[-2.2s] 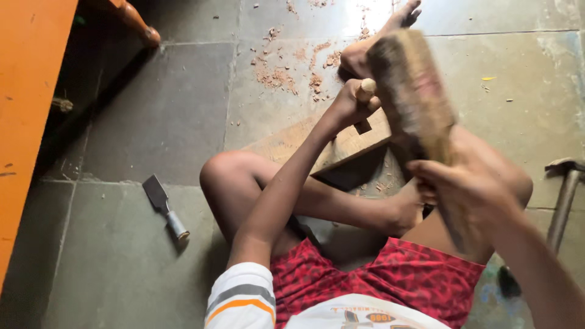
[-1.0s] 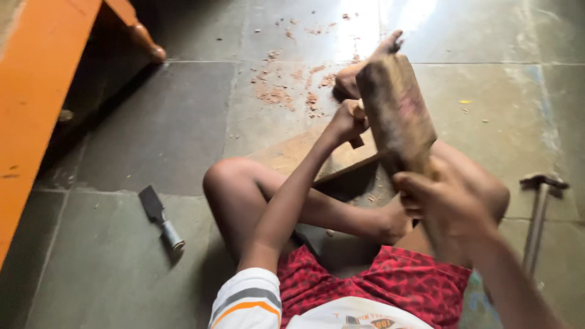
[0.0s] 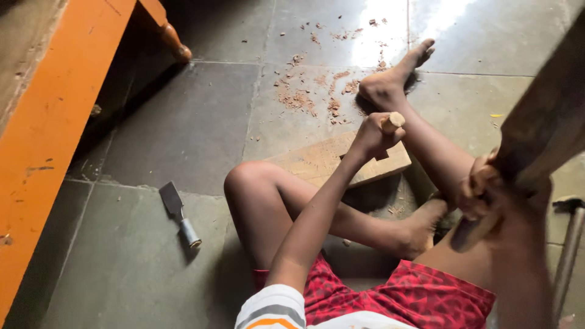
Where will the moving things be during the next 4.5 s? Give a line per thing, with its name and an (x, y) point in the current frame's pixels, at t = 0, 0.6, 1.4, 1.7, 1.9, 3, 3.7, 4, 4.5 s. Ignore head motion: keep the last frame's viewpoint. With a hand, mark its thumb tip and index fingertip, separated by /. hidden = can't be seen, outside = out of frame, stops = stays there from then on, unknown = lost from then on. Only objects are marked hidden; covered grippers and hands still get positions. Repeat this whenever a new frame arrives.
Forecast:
wooden mallet: (541, 133) (413, 214) (419, 215) (418, 214) (416, 214) (422, 214) (542, 144) (580, 110) (578, 186)
narrow chisel with wooden handle: (385, 132) (381, 138) (392, 141) (336, 148) (386, 142) (346, 141) (361, 129) (365, 128) (370, 129)
left hand: (400, 131)/(394, 134) (402, 140)/(397, 138) (410, 141)/(401, 133) (376, 152)/(363, 150) (403, 149)/(403, 139) (368, 126)/(358, 137) (381, 120)/(370, 126) (383, 119)/(374, 125) (392, 125)/(383, 128)
right hand: (488, 187)/(487, 182) (392, 241)/(398, 244) (394, 240)/(398, 246) (392, 242)/(397, 246) (390, 243)/(396, 246) (393, 245)/(396, 248) (480, 216)/(487, 211) (465, 179)/(479, 163) outside/(581, 170)

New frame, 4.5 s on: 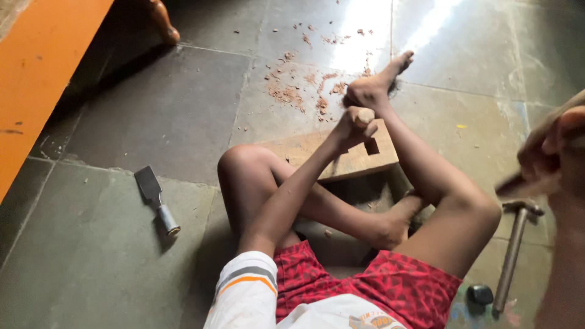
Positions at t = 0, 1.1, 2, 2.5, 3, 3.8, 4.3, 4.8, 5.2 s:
wooden mallet: (530, 178) (420, 186) (382, 245) (387, 243) (392, 237) (397, 240) (398, 238) (396, 233) (390, 233)
narrow chisel with wooden handle: (356, 127) (358, 128) (367, 123) (354, 107) (307, 131) (317, 124) (330, 125) (346, 120) (324, 123)
left hand: (376, 125)/(368, 127) (380, 126)/(373, 124) (393, 116)/(384, 124) (383, 92)/(377, 101) (289, 101)/(296, 110) (328, 106)/(327, 122) (340, 105)/(341, 120) (366, 115)/(361, 117) (343, 111)/(337, 121)
right hand: (541, 161)/(533, 165) (397, 233)/(401, 238) (374, 283)/(376, 287) (382, 281)/(380, 279) (384, 272)/(380, 269) (389, 278)/(384, 273) (390, 275)/(384, 270) (388, 269)/(383, 265) (376, 265)/(377, 265)

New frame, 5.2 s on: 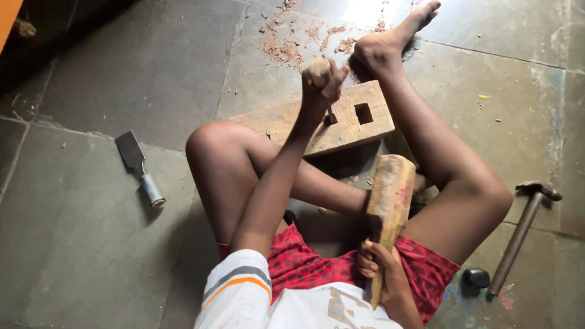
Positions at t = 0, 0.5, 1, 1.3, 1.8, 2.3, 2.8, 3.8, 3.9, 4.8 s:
wooden mallet: (388, 212) (460, 158) (375, 121) outside (566, 33) (386, 118) (569, 88) (473, 127) (562, 116) (550, 140)
narrow chisel with wooden handle: (323, 86) (339, 89) (334, 87) (349, 86) (354, 89) (360, 89) (366, 88) (362, 89) stops
left hand: (346, 72)/(338, 85) (368, 78)/(353, 87) (363, 80)/(359, 83) (371, 80)/(361, 86) (374, 84)/(364, 88) (380, 79)/(374, 84) (383, 86)/(380, 87) (384, 89)/(371, 95) (381, 92)/(372, 99) (379, 92)/(367, 94)
right hand: (369, 245)/(370, 244) (403, 218)/(407, 199) (370, 173)/(376, 161) (463, 119)/(483, 111) (476, 141)/(463, 150) (373, 174)/(380, 169) (445, 119)/(446, 116) (455, 191)/(460, 185) (488, 190)/(495, 184) (470, 148)/(481, 139)

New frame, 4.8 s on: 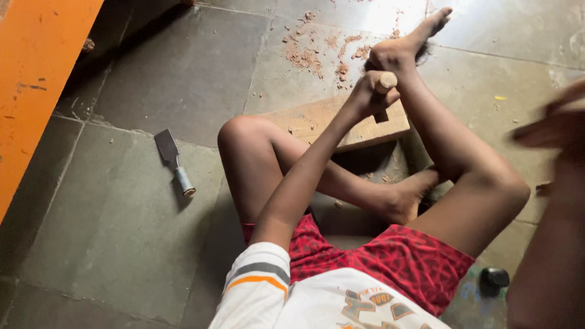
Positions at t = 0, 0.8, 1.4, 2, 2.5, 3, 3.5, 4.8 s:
wooden mallet: (553, 123) (428, 202) (410, 199) (408, 194) (408, 193) (408, 193) (407, 194) (471, 99)
narrow chisel with wooden handle: (378, 91) (343, 101) (336, 110) (322, 87) (357, 87) (395, 78) (355, 91) (385, 85)
left hand: (394, 92)/(383, 94) (367, 89)/(362, 98) (355, 90)/(352, 96) (330, 68)/(321, 78) (388, 83)/(377, 87) (414, 75)/(403, 78) (372, 80)/(363, 91) (406, 83)/(395, 85)
right hand: (478, 135)/(488, 127) (404, 235)/(411, 235) (391, 234)/(397, 231) (389, 227)/(396, 224) (388, 227)/(395, 225) (390, 227)/(394, 226) (389, 226)/(396, 227) (445, 151)/(445, 143)

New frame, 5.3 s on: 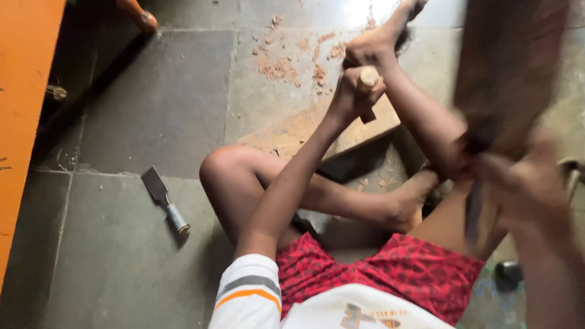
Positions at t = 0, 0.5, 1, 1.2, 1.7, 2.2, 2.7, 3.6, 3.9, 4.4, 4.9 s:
wooden mallet: (503, 96) (506, 101) (540, 75) (415, 122) (479, 94) (450, 124) (401, 187) (384, 160) (382, 158) (381, 160) (385, 165)
narrow chisel with wooden handle: (361, 90) (364, 89) (362, 87) (363, 87) (363, 89) (361, 89) (362, 103) (308, 127) (352, 82) (329, 101) (283, 78)
left hand: (384, 83)/(372, 90) (383, 84)/(373, 90) (379, 83)/(370, 90) (368, 68)/(372, 84) (380, 83)/(369, 88) (379, 84)/(367, 93) (385, 102)/(373, 103) (330, 112)/(322, 123) (376, 76)/(366, 80) (350, 91)/(341, 89) (294, 57)/(288, 77)
right hand: (460, 146)/(458, 138) (439, 168)/(450, 145) (455, 125)/(451, 106) (427, 167)/(419, 151) (472, 136)/(478, 143) (428, 167)/(432, 167) (382, 217)/(392, 213) (372, 198)/(382, 180) (371, 195)/(381, 181) (371, 196)/(381, 186) (374, 200)/(382, 194)

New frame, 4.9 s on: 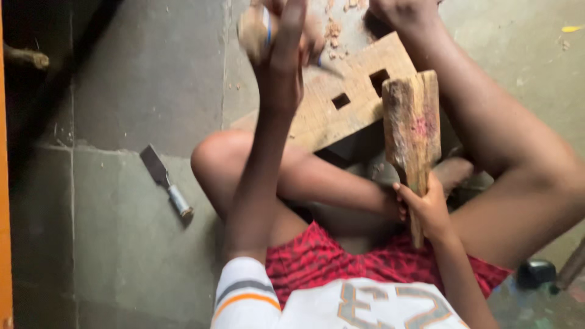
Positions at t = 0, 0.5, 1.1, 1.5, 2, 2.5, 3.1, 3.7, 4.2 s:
wooden mallet: (413, 144) (415, 147) (421, 136) outside (394, 136) outside outside outside outside
narrow chisel with wooden handle: (288, 46) (330, 70) (357, 65) (344, 61) (338, 53) (354, 52) (366, 49) (372, 50) (371, 50)
left hand: (303, 14)/(294, 43) (358, 40)/(343, 65) (383, 45)/(369, 45) (369, 42)/(358, 53) (376, 58)/(369, 57) (379, 42)/(365, 48) (392, 43)/(381, 42) (397, 36)/(399, 33) (397, 36)/(393, 39)
right hand: (395, 186)/(406, 178) (398, 188)/(408, 182) (404, 177)/(413, 171) (553, 276)/(570, 226) (382, 205)/(394, 191) (545, 171)/outside outside outside (414, 121)/(426, 65)

